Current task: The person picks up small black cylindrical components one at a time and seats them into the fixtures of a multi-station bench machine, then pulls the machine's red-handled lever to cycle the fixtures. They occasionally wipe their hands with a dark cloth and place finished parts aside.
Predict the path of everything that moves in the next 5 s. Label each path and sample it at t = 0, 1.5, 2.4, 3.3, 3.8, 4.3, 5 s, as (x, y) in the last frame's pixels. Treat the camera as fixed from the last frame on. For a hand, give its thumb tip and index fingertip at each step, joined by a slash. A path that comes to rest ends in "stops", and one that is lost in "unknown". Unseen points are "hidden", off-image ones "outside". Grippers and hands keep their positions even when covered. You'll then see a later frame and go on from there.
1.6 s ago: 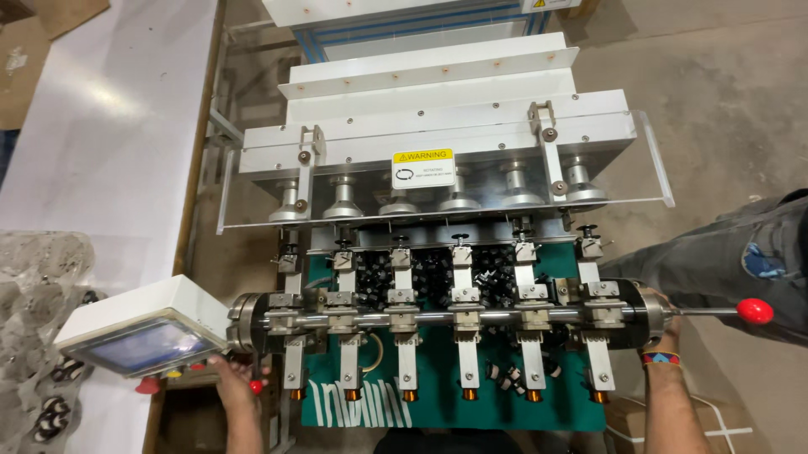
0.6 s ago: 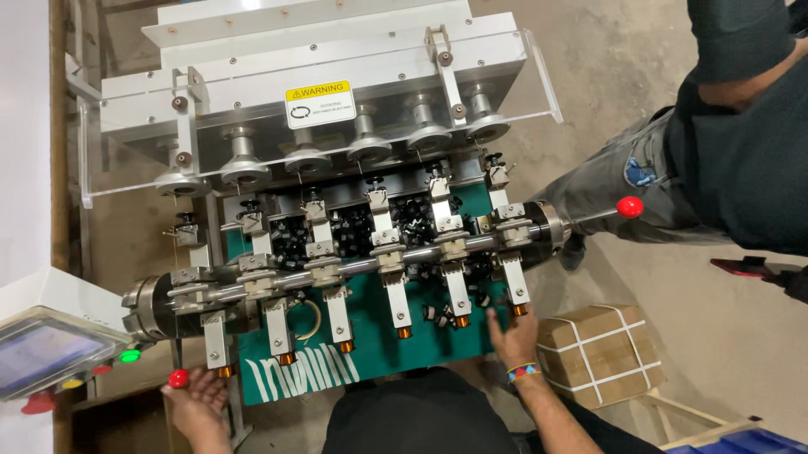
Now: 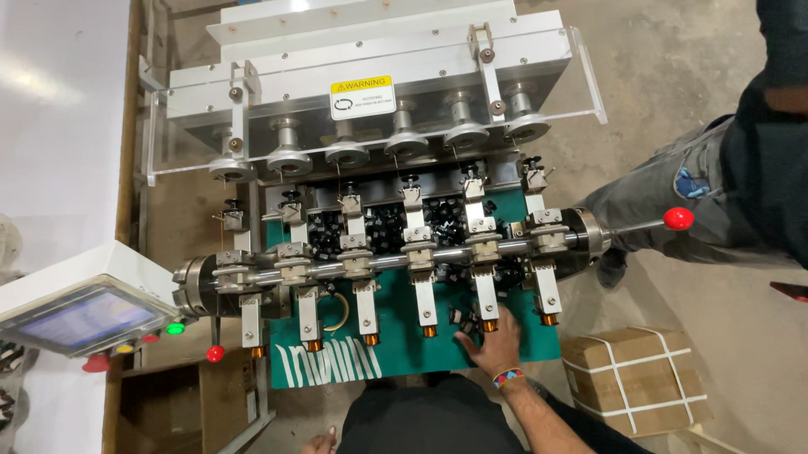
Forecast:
roll of masking tape: (332, 311) (332, 311) (332, 311) (332, 311) (332, 311) (360, 312) (457, 384)
handful of taped black coils: (475, 323) (469, 317) (337, 398) outside hidden hidden hidden
left hand: (339, 404)/(341, 428) (344, 393)/(345, 404) (295, 403)/(323, 379) outside outside (316, 394)/(312, 381) (456, 388)/(449, 369)
right hand: (458, 332)/(482, 304) (453, 326)/(460, 307) (312, 436)/(294, 411) outside (268, 355)/(253, 344) (343, 346)/(343, 336) (462, 396)/(466, 387)

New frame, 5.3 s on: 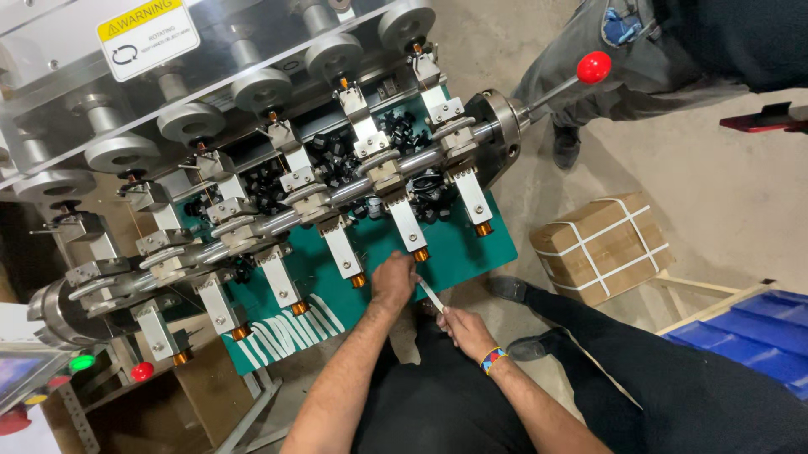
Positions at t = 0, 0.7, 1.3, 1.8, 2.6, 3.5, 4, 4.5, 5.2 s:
roll of masking tape: (446, 319) (431, 324) (423, 319) (422, 322) (415, 321) (408, 334) (401, 345) (392, 328) (395, 339)
left hand: (421, 278)/(412, 272) (420, 307)/(406, 290) (405, 272)/(391, 251) (398, 276)/(390, 269) (385, 276)/(384, 268) (378, 276)/(371, 266) (376, 302)/(368, 295) (371, 303)/(353, 282) (356, 276)/(350, 272)
right hand: (441, 305)/(436, 323) (413, 323)/(417, 320) (413, 305)/(414, 323) (416, 308)/(410, 326) (407, 309)/(402, 328) (388, 307)/(392, 330) (382, 325)/(374, 340) (371, 324)/(377, 338) (373, 314)/(370, 335)

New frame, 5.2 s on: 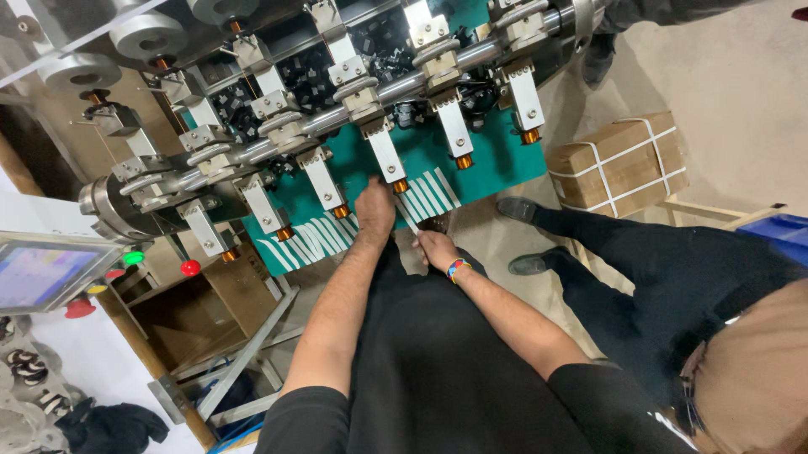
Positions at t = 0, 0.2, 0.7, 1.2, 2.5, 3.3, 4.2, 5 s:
roll of masking tape: (423, 246) (417, 238) (415, 252) (406, 250) (398, 251) (395, 255) (389, 252) (353, 196)
left hand: (393, 184)/(387, 179) (393, 191)/(382, 176) (391, 213)/(384, 205) (396, 239)/(379, 218) (366, 190)/(362, 185) (363, 201)/(357, 192) (348, 203)/(335, 186) (336, 294)/(330, 295)
right hand: (410, 220)/(406, 240) (403, 227)/(408, 247) (402, 235)/(395, 252) (383, 251)/(389, 249) (384, 232)/(386, 252) (378, 242)/(380, 258) (362, 232)/(366, 256) (334, 231)/(331, 218)

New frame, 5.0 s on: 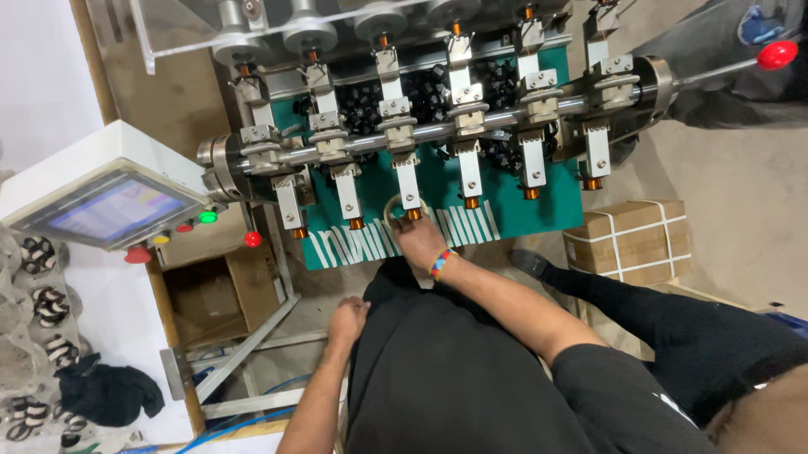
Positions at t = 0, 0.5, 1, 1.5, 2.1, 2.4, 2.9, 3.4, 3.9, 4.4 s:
roll of masking tape: (404, 212) (377, 181) stops
black-handled scissors: hidden hidden hidden (417, 247) (265, 124) (310, 177) (352, 108) (341, 128) (463, 134) (432, 75)
left hand: (372, 298)/(365, 298) (327, 307)/(324, 316) (343, 276)/(341, 278) (241, 181)/(251, 180) (213, 85)/(204, 88) (218, 84)/(214, 85) (265, 83)/(258, 86) (275, 60)/(270, 63) (336, 65)/(332, 67) (388, 44)/(379, 55)
right hand: (394, 236)/(394, 223) (516, 124)/(521, 113) (522, 144)/(531, 127) (425, 261)/(415, 225) (277, 135)/(277, 101) (325, 190)/(315, 154) (356, 135)/(362, 84) (358, 147)/(357, 110) (484, 147)/(459, 109) (453, 96)/(448, 51)

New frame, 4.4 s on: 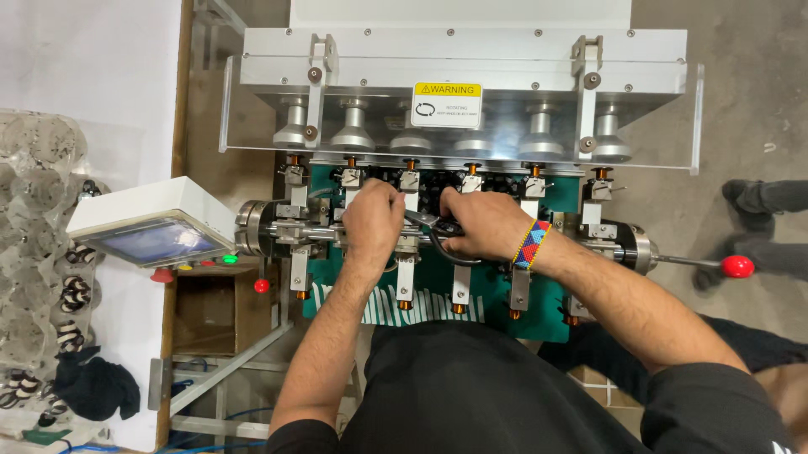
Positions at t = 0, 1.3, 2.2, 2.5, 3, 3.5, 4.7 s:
black-handled scissors: (433, 227) (554, 270) (603, 246) (655, 298) (707, 242) (705, 285) hidden
left hand: (405, 190)/(396, 195) (486, 188)/(483, 184) (557, 193)/(549, 193) (578, 205)/(574, 202) (630, 211)/(607, 211) (653, 197)/(645, 192) (523, 350)/(513, 346)
right hand: (447, 249)/(451, 211) (570, 291)/(557, 252) (617, 269)/(614, 232) (678, 321)/(661, 278) (715, 283)/(729, 225) (723, 314)/(722, 270) (543, 264)/(554, 248)

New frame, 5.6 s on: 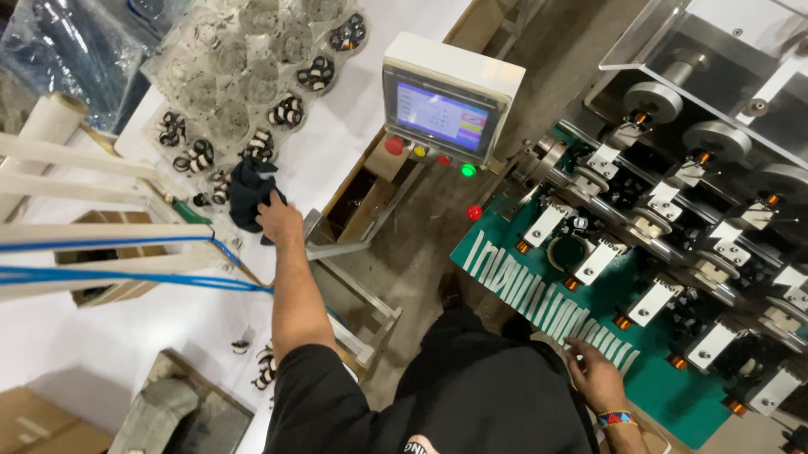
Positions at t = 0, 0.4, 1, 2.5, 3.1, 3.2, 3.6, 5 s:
dark cloth: (254, 192) (337, 195) (641, 365) outside outside outside (633, 419) (671, 452)
left hand: (288, 198)/(268, 185) (352, 214)/(347, 206) (516, 292)/(524, 271) (583, 377)/(578, 329) (456, 302)/(465, 303) (445, 282)/(457, 284) (501, 318)/(495, 272) (502, 301)/(500, 283)
right hand: (566, 356)/(567, 340) (486, 309)/(485, 290) (527, 309)/(522, 292) outside/(627, 359) (496, 421)/(480, 358) (504, 385)/(485, 340) (474, 297)/(467, 287) (562, 399)/(568, 385)

